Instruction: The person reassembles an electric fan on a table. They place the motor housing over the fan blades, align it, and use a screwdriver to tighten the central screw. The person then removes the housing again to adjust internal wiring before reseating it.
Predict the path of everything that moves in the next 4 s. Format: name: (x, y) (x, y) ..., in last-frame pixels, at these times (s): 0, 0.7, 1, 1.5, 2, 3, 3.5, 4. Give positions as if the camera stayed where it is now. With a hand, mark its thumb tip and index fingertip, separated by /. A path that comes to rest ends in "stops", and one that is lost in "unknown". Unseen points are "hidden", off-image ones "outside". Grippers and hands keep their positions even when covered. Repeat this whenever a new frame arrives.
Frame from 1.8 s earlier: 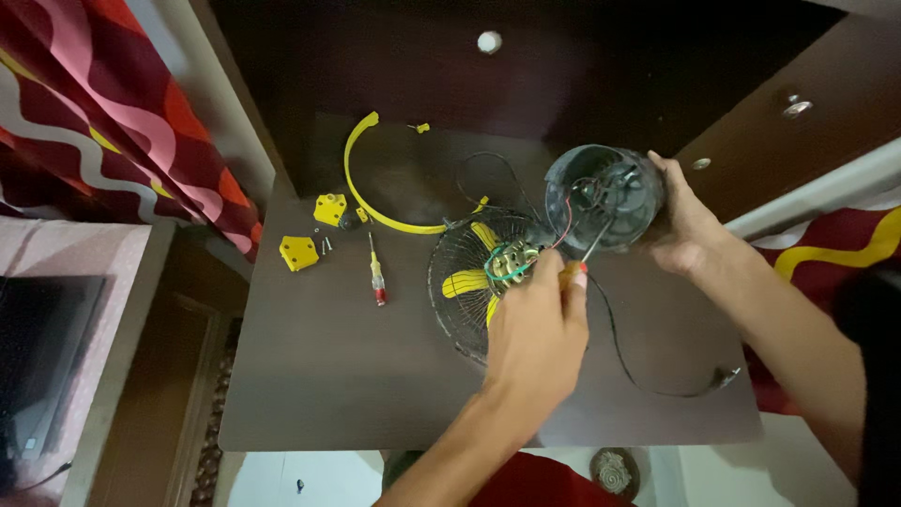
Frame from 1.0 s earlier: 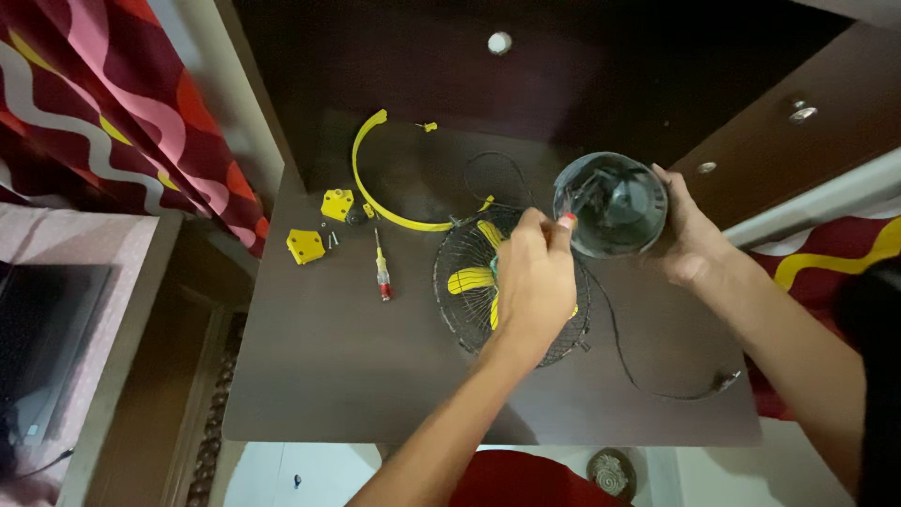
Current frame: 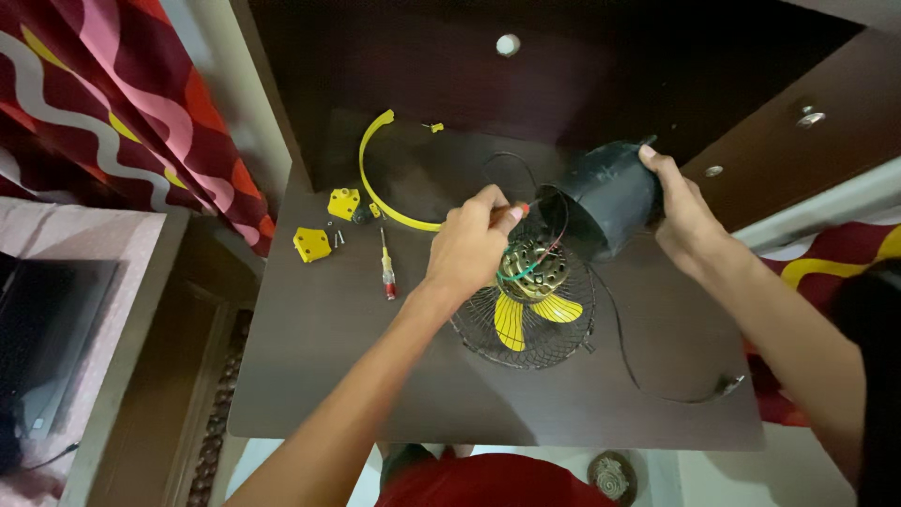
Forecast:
black motor housing: (605, 199) (596, 209) (597, 209) (601, 204) (607, 215) (556, 255) (552, 261) (553, 263)
orange-handled screwdriver: (525, 208) (517, 228) (516, 235) (515, 318) (485, 273) (467, 260) (461, 264) (438, 312)
left hand: (521, 209)/(507, 218) (511, 241)/(497, 236) (509, 246)/(498, 241) (503, 329)/(496, 328) (478, 280)/(468, 284) (463, 264)/(452, 270) (455, 266)/(446, 271) (428, 324)/(423, 323)
right hand: (646, 151)/(632, 167) (641, 176)/(636, 158) (637, 176)/(635, 161) (643, 173)/(646, 161) (647, 186)/(645, 168) (550, 275)/(588, 212) (545, 277)/(577, 213) (548, 276)/(579, 215)

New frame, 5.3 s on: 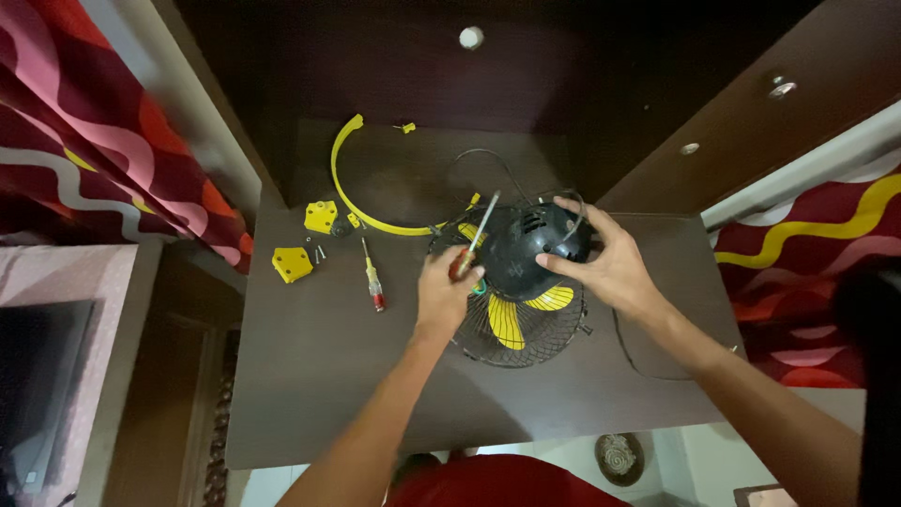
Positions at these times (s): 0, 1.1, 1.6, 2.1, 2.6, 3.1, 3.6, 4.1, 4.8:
orange-handled screwdriver: (470, 251) (467, 254) (453, 258) (465, 267) (457, 252) (446, 270) (433, 289) (519, 291) (529, 221)
left hand: (481, 268)/(464, 249) (473, 274)/(470, 263) (472, 273)/(465, 270) (469, 280)/(462, 272) (478, 273)/(469, 264) (477, 289)/(470, 284) (448, 297)/(443, 298) (527, 294)/(505, 301) (555, 248)/(521, 205)
right hand: (540, 265)/(555, 203) (544, 263)/(554, 205) (544, 261)/(554, 203) (542, 261)/(554, 204) (542, 258)/(552, 203) (530, 269)/(542, 206) (511, 280)/(541, 208) (516, 282)/(548, 212) (517, 262)/(539, 206)

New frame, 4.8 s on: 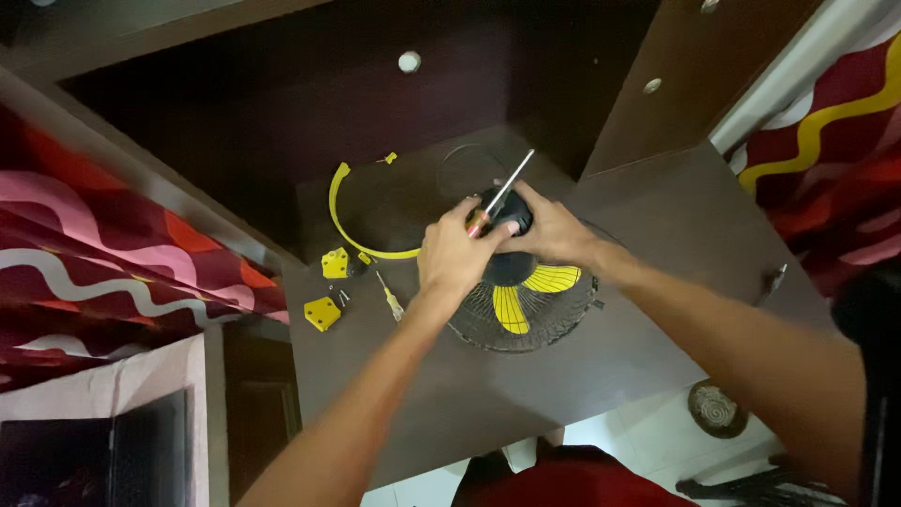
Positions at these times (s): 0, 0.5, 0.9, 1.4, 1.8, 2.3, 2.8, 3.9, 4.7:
black motor housing: (505, 235) (507, 240) (501, 242) (499, 234) (496, 247) (492, 258) (498, 276) (490, 252) (487, 243)
orange-handled screwdriver: (487, 211) (491, 199) (470, 190) (465, 183) (448, 199) (441, 207) (450, 224) (452, 207) hidden
fan with yellow blades and wire cage: (515, 279) (515, 279) (505, 290) (505, 281) (505, 314) (505, 344) (504, 332) (506, 304) (507, 298)
left hand: (517, 228)/(478, 199) (512, 217)/(483, 212) (496, 210)/(474, 208) (496, 219)/(480, 193) (475, 216)/(460, 217) (470, 223)/(458, 224) (481, 259)/(465, 233) (495, 235)/(462, 160) (391, 274)/(389, 259)
right hand: (495, 251)/(504, 190) (554, 271)/(613, 262) (563, 305)/(581, 316) (548, 294)/(596, 315) (551, 319)/(597, 351) (545, 368)/(584, 377) (554, 354)/(577, 364) (556, 299)/(596, 320) (558, 283)/(605, 307)

